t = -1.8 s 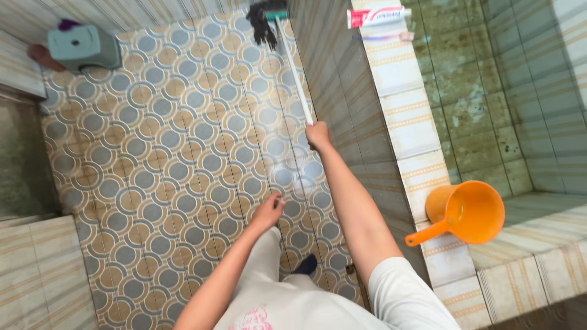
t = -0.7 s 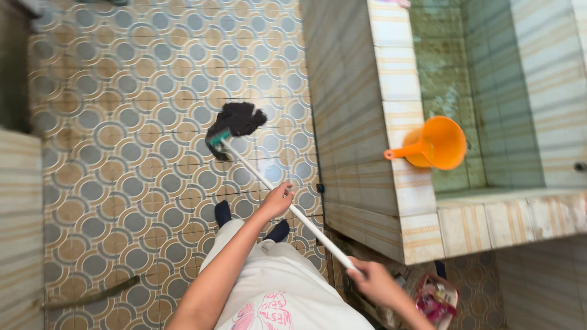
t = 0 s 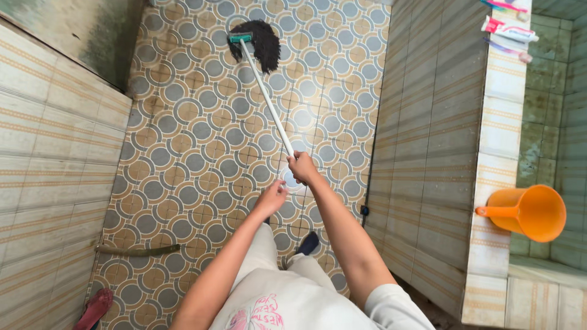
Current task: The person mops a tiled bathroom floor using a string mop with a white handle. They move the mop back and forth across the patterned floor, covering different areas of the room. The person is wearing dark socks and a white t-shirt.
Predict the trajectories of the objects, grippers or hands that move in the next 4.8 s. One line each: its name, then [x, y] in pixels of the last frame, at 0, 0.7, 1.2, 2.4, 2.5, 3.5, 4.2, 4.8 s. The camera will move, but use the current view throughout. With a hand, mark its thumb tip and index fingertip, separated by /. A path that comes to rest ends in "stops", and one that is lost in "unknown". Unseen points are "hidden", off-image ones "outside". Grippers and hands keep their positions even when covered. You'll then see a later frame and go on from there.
string mop with white handle: [265, 93] [297, 232] [244, 206] [244, 251] [253, 265] [192, 220] [239, 279] [174, 264]
left hand: [286, 190]/[284, 182] [336, 252]/[332, 240] [295, 240]/[290, 229] [290, 267]/[286, 255] [296, 275]/[290, 263] [256, 271]/[253, 260] [279, 277]/[275, 266] [253, 272]/[251, 262]
right hand: [290, 159]/[291, 162] outside/[394, 321] [315, 280]/[316, 272] outside/[342, 325] outside [259, 284]/[261, 273] outside [260, 308]/[262, 302]

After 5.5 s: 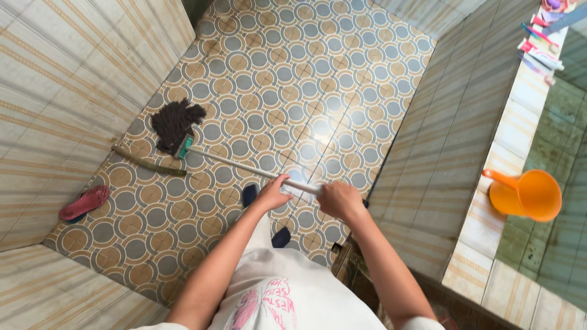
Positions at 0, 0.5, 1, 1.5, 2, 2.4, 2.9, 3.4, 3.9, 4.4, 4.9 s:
string mop with white handle: [234, 164] [235, 106] [248, 57] [232, 2] outside outside outside outside outside outside [252, 55]
left hand: [292, 196]/[288, 177] [299, 120]/[289, 119] [298, 74]/[293, 76] outside/[263, 0] outside outside outside outside outside outside outside
right hand: [322, 199]/[328, 199] [323, 105]/[334, 101] [328, 32]/[333, 33] outside outside outside outside outside outside outside [268, 9]/[265, 9]

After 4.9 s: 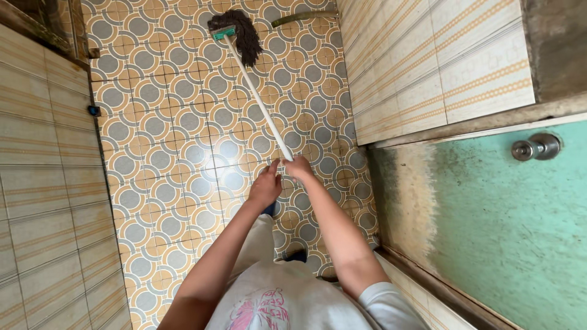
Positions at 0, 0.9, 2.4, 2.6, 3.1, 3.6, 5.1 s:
string mop with white handle: [259, 100] [305, 214] [314, 189] [335, 217] [306, 178] [265, 84] [170, 158]
left hand: [279, 177]/[278, 159] [342, 254]/[346, 244] [335, 230]/[335, 213] [348, 249]/[348, 231] [308, 229]/[305, 214] [265, 194]/[263, 181] [239, 243]/[231, 231]
right hand: [284, 162]/[289, 166] [398, 300]/[415, 319] [376, 282]/[371, 266] [402, 323]/[397, 301] [341, 257]/[340, 240] [284, 135]/[283, 128] [231, 193]/[228, 182]

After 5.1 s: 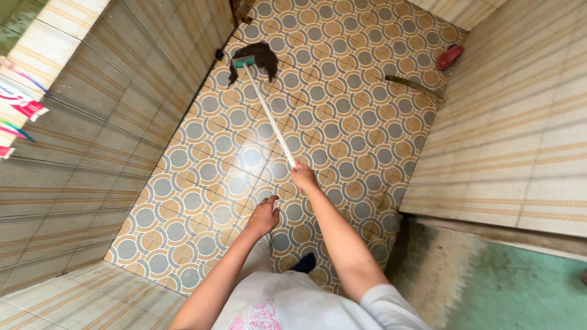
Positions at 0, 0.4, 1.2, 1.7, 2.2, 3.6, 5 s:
string mop with white handle: [269, 114] [279, 141] [257, 174] [253, 144] [320, 218] [340, 210] [258, 129]
left hand: [279, 209]/[277, 197] [291, 210]/[290, 198] [297, 226]/[298, 212] [278, 212]/[275, 199] [329, 249]/[331, 234] [339, 247]/[343, 233] [242, 184]/[248, 179]
right hand: [292, 169]/[294, 160] [313, 211]/[313, 198] [307, 247]/[307, 231] [298, 201]/[296, 189] outside/[383, 314] [384, 302]/[380, 301] [250, 195]/[240, 201]

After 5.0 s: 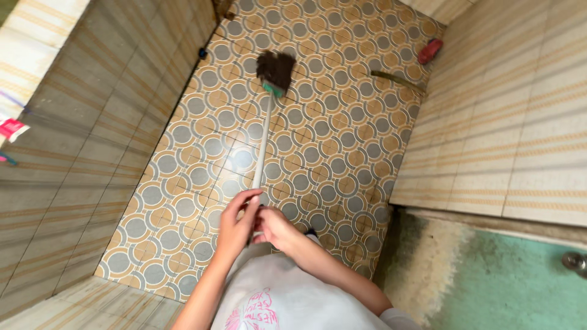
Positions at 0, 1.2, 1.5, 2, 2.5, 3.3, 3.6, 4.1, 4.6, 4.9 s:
string mop with white handle: [264, 142] [310, 63] [327, 53] [272, 94] [272, 85] [374, 30] [356, 40] [305, 71] [312, 69] [354, 27]
left hand: [256, 202]/[260, 195] [295, 111]/[298, 108] [316, 104]/[321, 103] [177, 130]/[194, 136] [178, 109]/[193, 118] [343, 41]/[346, 51] [304, 68]/[311, 73] [218, 81]/[232, 90] [224, 89]/[236, 96] [293, 25]/[299, 35]
right hand: [257, 207]/[248, 214] [299, 109]/[300, 105] [313, 99]/[315, 95] [243, 152]/[237, 145] [243, 131]/[243, 127] [349, 71]/[349, 69] [322, 90]/[318, 87] [267, 120]/[265, 119] [276, 114]/[274, 113] [322, 65]/[318, 62]

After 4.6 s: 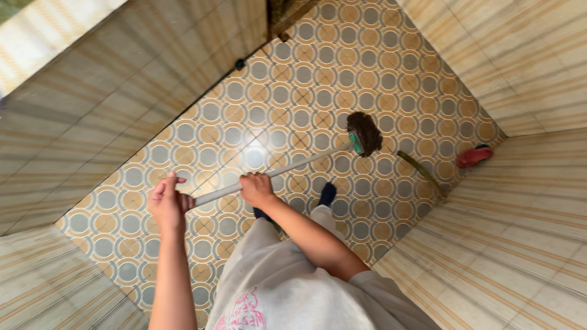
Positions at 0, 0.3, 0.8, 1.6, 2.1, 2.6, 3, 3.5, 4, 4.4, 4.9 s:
string mop with white handle: [293, 166] [362, 138] [459, 131] [335, 161] [348, 158] [445, 112] [441, 112] [355, 143] [316, 168] [371, 125] [426, 87]
left hand: [169, 173]/[181, 182] [283, 126]/[288, 135] [417, 162]/[421, 162] [234, 172]/[244, 176] [264, 183]/[269, 183] [410, 142]/[404, 137] [396, 146]/[393, 139] [290, 194]/[288, 187] [250, 232]/[238, 234] [324, 171]/[315, 177] [393, 125]/[387, 126]
right hand: [244, 186]/[244, 183] [319, 153]/[317, 148] [416, 150]/[418, 148] [281, 191]/[274, 181] [302, 190]/[299, 184] [406, 134]/[405, 133] [394, 137]/[398, 135] [306, 181]/[304, 167] [273, 208]/[269, 206] [334, 159]/[331, 160] [388, 114]/[391, 113]

